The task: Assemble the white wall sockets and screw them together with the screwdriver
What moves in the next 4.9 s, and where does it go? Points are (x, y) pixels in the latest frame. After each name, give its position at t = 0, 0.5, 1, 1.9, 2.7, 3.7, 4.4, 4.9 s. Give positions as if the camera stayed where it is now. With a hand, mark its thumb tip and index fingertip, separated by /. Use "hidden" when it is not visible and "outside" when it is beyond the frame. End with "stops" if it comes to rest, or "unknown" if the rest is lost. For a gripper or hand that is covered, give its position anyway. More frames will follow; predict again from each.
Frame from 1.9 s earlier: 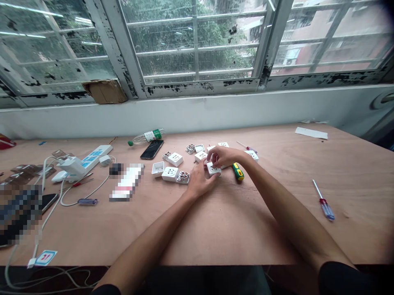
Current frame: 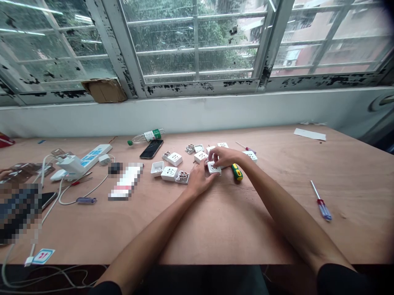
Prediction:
green and yellow screwdriver: (237, 172) (237, 172) (231, 164) (219, 147) stops
right hand: (216, 167)/(211, 163) (234, 166)/(229, 162) unknown

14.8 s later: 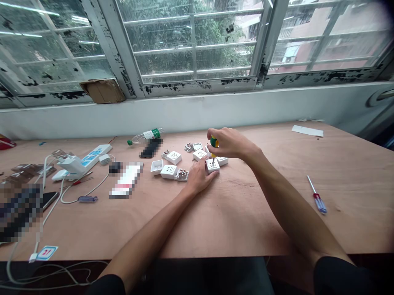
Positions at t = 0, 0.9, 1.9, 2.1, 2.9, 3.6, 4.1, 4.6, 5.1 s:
green and yellow screwdriver: (214, 147) (213, 143) (231, 145) (236, 159) (236, 162) stops
left hand: (217, 171)/(210, 156) (217, 170)/(210, 155) (216, 171)/(209, 156) (216, 172)/(209, 156) (212, 172)/(210, 163) (213, 176)/(211, 177) (213, 177)/(209, 182) stops
right hand: (212, 147)/(210, 142) (209, 144)/(212, 143) (233, 149)/(234, 149) (236, 161)/(238, 162) (225, 171)/(225, 174) (221, 175)/(224, 179) stops

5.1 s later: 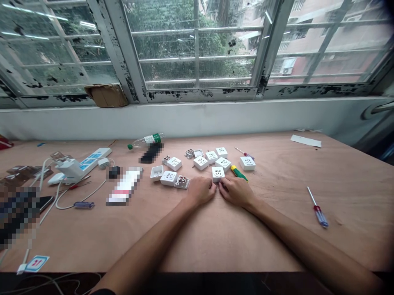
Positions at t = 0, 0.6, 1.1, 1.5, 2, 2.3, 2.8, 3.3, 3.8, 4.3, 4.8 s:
socket base with metal terminals: (198, 153) hidden hidden hidden (202, 165) (205, 179) (211, 176) (208, 174) (210, 175) (206, 176) (206, 176)
white socket cover: (174, 164) (174, 164) (174, 164) (174, 164) (174, 164) (174, 164) (174, 164) (174, 164) (174, 164) (182, 164) (191, 164)
left hand: (213, 184)/(209, 189) (207, 159)/(204, 162) (204, 156)/(203, 154) (202, 150)/(202, 147) (194, 159)/(200, 158) (203, 167)/(207, 169) (209, 167)/(209, 167) (211, 172)/(212, 168) (205, 168)/(207, 165) (193, 168)/(193, 156) (193, 169)/(192, 158)
right hand: (221, 183)/(223, 187) (220, 184)/(224, 188) (221, 184)/(223, 187) (221, 184)/(223, 187) (220, 184)/(221, 186) (218, 186)/(214, 181) (219, 185)/(216, 176) stops

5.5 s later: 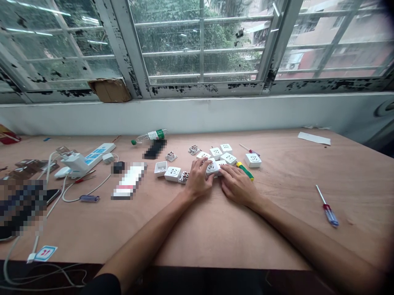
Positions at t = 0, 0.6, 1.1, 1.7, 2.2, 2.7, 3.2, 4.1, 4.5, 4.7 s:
white wall socket: (222, 166) (223, 168) (227, 168) (228, 169) stops
right hand: (224, 181)/(217, 171) (224, 179)/(221, 176) (226, 175)/(225, 175) (222, 164)/(222, 166) (216, 163)/(214, 163) (215, 159)/(212, 161) (219, 164)/(214, 163) (216, 167)/(214, 166) stops

